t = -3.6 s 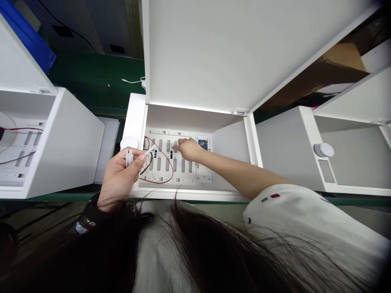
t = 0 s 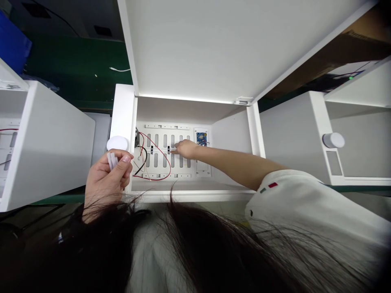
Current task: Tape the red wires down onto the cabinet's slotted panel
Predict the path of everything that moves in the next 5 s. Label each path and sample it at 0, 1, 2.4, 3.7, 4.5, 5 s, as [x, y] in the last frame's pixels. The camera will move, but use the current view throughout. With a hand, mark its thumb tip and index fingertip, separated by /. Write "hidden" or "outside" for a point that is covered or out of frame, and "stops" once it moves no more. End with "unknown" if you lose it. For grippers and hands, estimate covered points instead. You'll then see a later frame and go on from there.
bunch of white tape strips: [112, 160] [112, 161] [114, 162] [158, 168] [142, 161] [145, 161]
white tape strip: hidden hidden hidden [177, 169] [186, 147] [187, 148]
left hand: [134, 157]/[130, 159] [133, 157]/[130, 160] [131, 158]/[130, 161] [168, 171]/[166, 175] [150, 165]/[152, 162] [154, 166]/[155, 164]
right hand: [177, 152]/[174, 151] [177, 152]/[173, 153] [184, 154]/[173, 152] [184, 165]/[181, 166] [190, 147]/[188, 148] unknown

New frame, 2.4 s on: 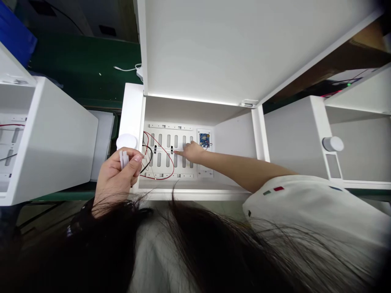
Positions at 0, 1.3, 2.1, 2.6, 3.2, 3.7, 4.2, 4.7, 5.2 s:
bunch of white tape strips: [124, 160] [167, 167] [151, 159] [154, 159] [154, 160] [155, 160] [155, 160] stops
white tape strip: hidden [187, 168] [189, 147] [190, 148] stops
left hand: [141, 156]/[140, 159] [177, 170]/[175, 174] [159, 163]/[160, 160] [163, 165]/[164, 163] [164, 165]/[164, 163] stops
right hand: [187, 154]/[175, 152] [194, 164]/[190, 165] [194, 147]/[191, 148] unknown

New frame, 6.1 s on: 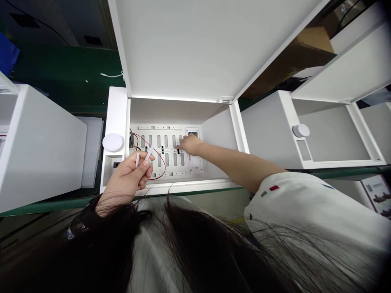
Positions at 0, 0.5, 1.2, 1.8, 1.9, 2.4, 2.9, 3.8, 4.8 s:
right hand: [187, 148]/[178, 148] [189, 150]/[185, 149] [187, 149]/[191, 149] [188, 149]/[188, 149] [186, 149]/[189, 148] [188, 148]/[188, 148] [182, 150]/[184, 149] [177, 138]/[172, 137] [187, 145]/[181, 147]

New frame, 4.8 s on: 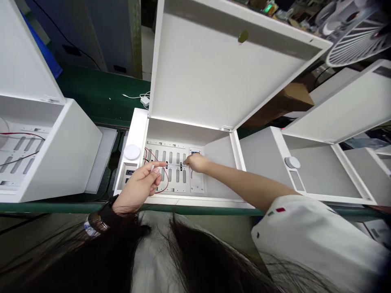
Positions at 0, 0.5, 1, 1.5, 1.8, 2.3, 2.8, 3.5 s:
right hand: [191, 162]/[185, 163] [188, 170]/[181, 168] [183, 171]/[183, 169] stops

